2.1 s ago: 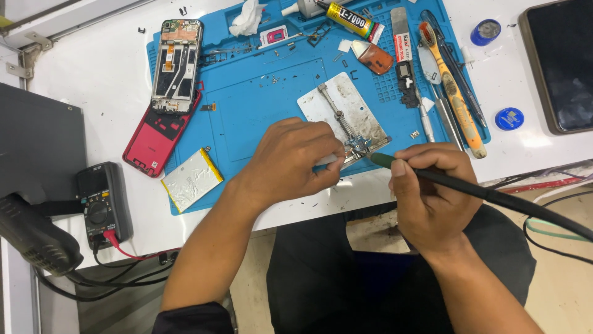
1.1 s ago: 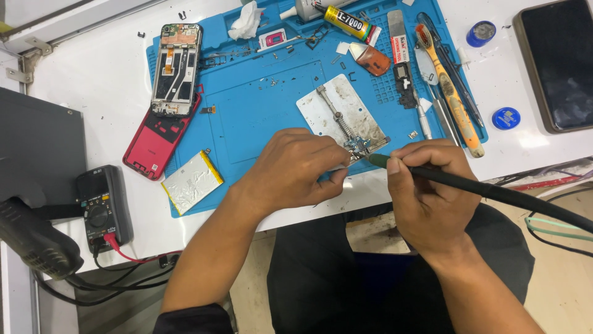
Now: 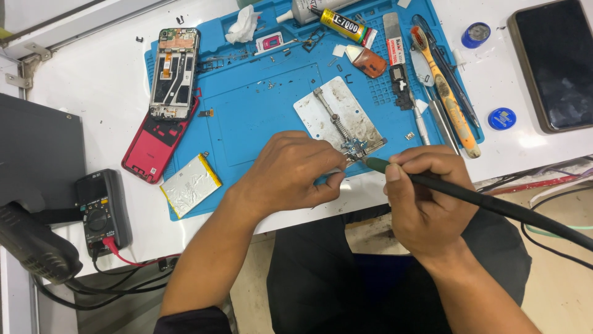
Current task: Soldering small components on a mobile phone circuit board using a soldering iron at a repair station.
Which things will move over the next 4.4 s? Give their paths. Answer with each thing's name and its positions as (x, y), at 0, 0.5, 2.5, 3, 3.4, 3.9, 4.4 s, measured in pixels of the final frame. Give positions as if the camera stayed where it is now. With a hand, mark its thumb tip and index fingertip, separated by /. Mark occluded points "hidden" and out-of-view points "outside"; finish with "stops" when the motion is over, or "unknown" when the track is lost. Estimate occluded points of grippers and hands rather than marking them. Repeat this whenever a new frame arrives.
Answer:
soldering iron with green and black handle: (435, 184) (451, 187) (446, 218) (451, 211) (448, 213) (430, 220) (406, 218)
small white spool of copper desoldering wick: (326, 175) (325, 163) (406, 192) (410, 190) (408, 191) (391, 196) (369, 204)
left hand: (342, 170)/(344, 169) (329, 158)/(332, 162) unknown
right hand: (396, 161)/(408, 167) (416, 170)/(430, 170) (423, 209)/(414, 195) (428, 207)/(420, 194) (426, 207)/(415, 194) (410, 211)/(391, 190) (381, 213)/(381, 216)

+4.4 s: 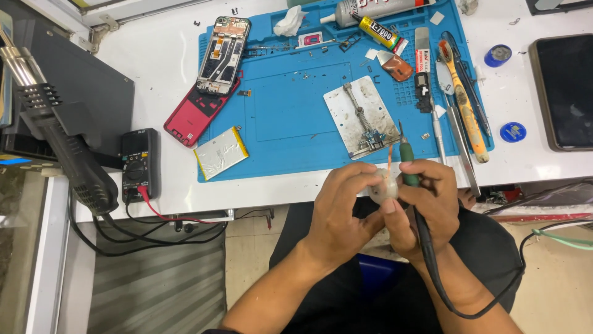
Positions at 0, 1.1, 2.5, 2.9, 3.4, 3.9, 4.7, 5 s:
soldering iron with green and black handle: (415, 202) (470, 190) (466, 177) (463, 179) (473, 177) (471, 181) (472, 183) (466, 184)
small white spool of copper desoldering wick: (384, 186) (287, 117) stops
left hand: (397, 199)/(377, 176) (289, 60)/(288, 58) (375, 154)/(380, 155) (382, 162)/(385, 161) (378, 161)/(382, 161) (415, 159)/(410, 156) (412, 152)/(409, 151) (405, 143)/(402, 145)
right hand: (393, 194)/(392, 200) (448, 172)/(478, 178) (443, 162)/(444, 153) (443, 159)/(437, 160) (458, 160)/(447, 161) (458, 163)/(448, 162) (459, 166)/(452, 165) (451, 166)/(445, 164)

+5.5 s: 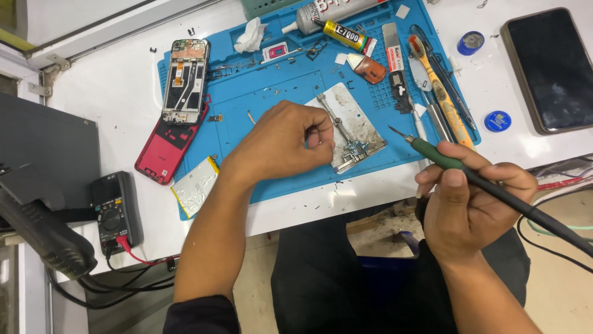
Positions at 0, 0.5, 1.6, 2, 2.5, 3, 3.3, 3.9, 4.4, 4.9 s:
soldering iron with green and black handle: (477, 180) (453, 202) (443, 201) stops
right hand: (458, 170)/(487, 177) (433, 190)/(449, 189) (415, 188)/(425, 193) (412, 188)/(421, 193) (412, 182)/(422, 187) stops

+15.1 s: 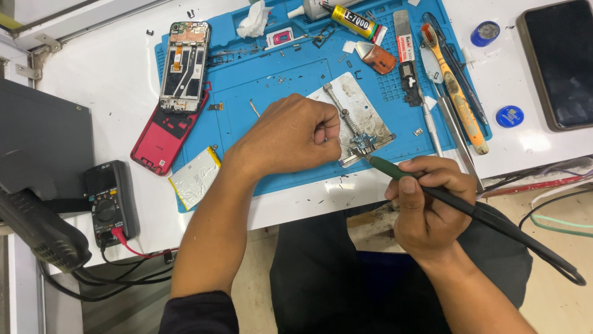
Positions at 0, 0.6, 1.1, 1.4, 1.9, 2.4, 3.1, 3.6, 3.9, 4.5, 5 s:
left hand: (342, 144)/(324, 149) (340, 143)/(322, 150) (338, 144)/(324, 149) (328, 149)/(328, 149) stops

